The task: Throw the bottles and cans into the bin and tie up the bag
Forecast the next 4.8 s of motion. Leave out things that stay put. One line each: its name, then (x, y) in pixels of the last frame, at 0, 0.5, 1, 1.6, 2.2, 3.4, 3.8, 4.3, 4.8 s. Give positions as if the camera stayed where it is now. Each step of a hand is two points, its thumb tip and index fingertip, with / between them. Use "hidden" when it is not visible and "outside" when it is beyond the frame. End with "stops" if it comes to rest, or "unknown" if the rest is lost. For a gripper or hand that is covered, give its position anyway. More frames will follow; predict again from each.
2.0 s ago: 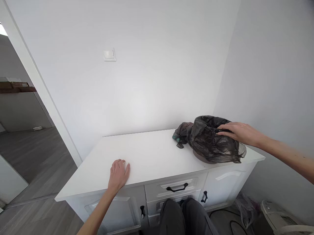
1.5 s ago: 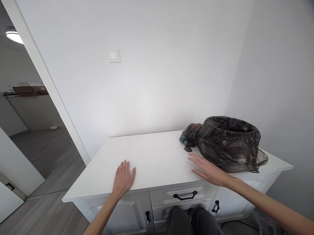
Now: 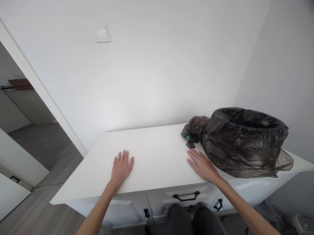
small black plastic bag: (194, 130) (194, 130) (194, 130) (194, 130) (194, 130) (195, 130) (185, 141) (173, 153) (175, 148)
left hand: (133, 159)/(128, 152) (133, 159)/(128, 152) (133, 159)/(128, 152) (133, 158)/(128, 152) (133, 159)/(129, 152) (133, 159)/(129, 152) (133, 159)/(129, 152) (146, 165)/(146, 153) (168, 164)/(172, 160)
right hand: (188, 160)/(186, 151) (188, 160)/(186, 152) (189, 160)/(187, 152) (189, 159)/(187, 152) (191, 157)/(191, 147) (186, 155)/(183, 148) (167, 174)/(161, 163) (173, 174)/(169, 166) (173, 167)/(178, 166)

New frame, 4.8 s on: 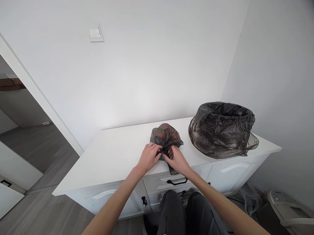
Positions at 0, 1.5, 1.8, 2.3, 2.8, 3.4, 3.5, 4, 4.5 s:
small black plastic bag: (166, 138) (164, 137) (165, 136) (164, 138) (160, 142) (159, 155) (160, 156) (158, 156) (153, 155)
clear plastic bottle with teal cap: hidden hidden hidden hidden hidden (151, 153) (151, 153) (147, 151) (104, 137)
left hand: (160, 153)/(163, 149) (146, 150)/(146, 150) (138, 147)/(139, 151) (140, 151)/(137, 146) (140, 150)/(138, 155) (148, 161)/(150, 158) (150, 158)/(151, 156) (146, 158)/(144, 156) (96, 135)/(89, 132)
right hand: (165, 155)/(169, 154) (176, 140)/(176, 155) (182, 135)/(177, 150) (180, 137)/(180, 146) (176, 151)/(178, 155) (182, 161)/(173, 157) (178, 153)/(172, 152) (179, 147)/(177, 147) (176, 149)/(174, 150)

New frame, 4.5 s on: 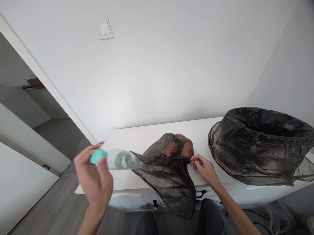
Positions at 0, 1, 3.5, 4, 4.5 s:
clear plastic bottle with teal cap: (117, 159) (113, 144) stops
clear plastic bottle with teal cap: hidden (152, 154) hidden (99, 158) (106, 152)
left hand: (108, 157)/(102, 151) (119, 141)/(107, 138) unknown

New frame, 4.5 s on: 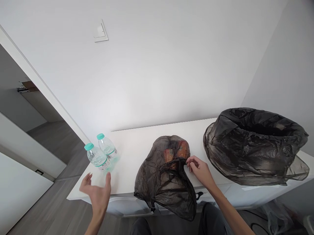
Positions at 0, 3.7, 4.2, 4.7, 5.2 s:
small black plastic bag: (166, 175) (163, 168) (161, 174) (157, 185) (169, 199)
orange soda can: hidden hidden hidden (171, 209) (123, 165)
right hand: (191, 164)/(187, 164) (183, 163)/(183, 163) (190, 156)/(192, 158) (188, 160)/(191, 161) (190, 161)/(192, 162)

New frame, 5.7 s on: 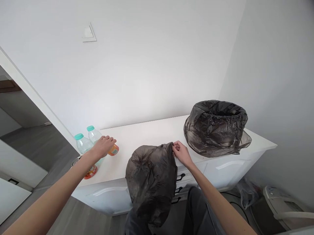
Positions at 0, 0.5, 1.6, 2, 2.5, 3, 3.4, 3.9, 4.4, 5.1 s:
small black plastic bag: (152, 181) (152, 175) (169, 159) (161, 149) (152, 159) (155, 156) (160, 157) (156, 155) (156, 155) (161, 162)
left hand: (107, 150)/(115, 145) (124, 154)/(129, 146) (144, 153)/(142, 161) (137, 146)/(136, 149) (129, 146)/(129, 138) (134, 168)/(137, 155) (132, 162)/(132, 166) (141, 163)/(144, 153) (136, 175)/(138, 158) (148, 167)/(155, 156)
right hand: (171, 145)/(173, 148) (171, 145)/(172, 148) (199, 120)/(195, 122) (141, 186)/(136, 157) (157, 164)/(158, 149) (176, 178)/(163, 169) (166, 136)/(162, 129) (149, 154)/(152, 147) (161, 149)/(162, 141) (157, 155)/(153, 150)

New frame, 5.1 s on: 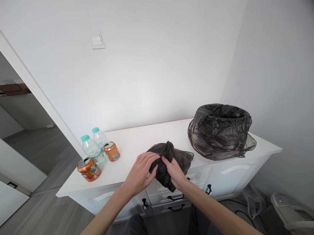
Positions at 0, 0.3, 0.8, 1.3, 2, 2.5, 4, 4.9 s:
small black plastic bag: (168, 163) (168, 159) (168, 160) (167, 159) (165, 158) (165, 142) (179, 126) (180, 126)
left hand: (156, 167)/(162, 155) (165, 169)/(167, 157) (157, 168)/(156, 157) (162, 161)/(166, 151) (145, 158)/(143, 150) (144, 158)/(142, 150) (144, 157)/(144, 150) (142, 159)/(143, 151)
right hand: (163, 156)/(159, 151) (168, 166)/(171, 146) (181, 161)/(176, 159) (167, 159)/(165, 152) (156, 178)/(159, 164) (163, 150)/(167, 144) (182, 131)/(184, 128) (176, 140)/(181, 135)

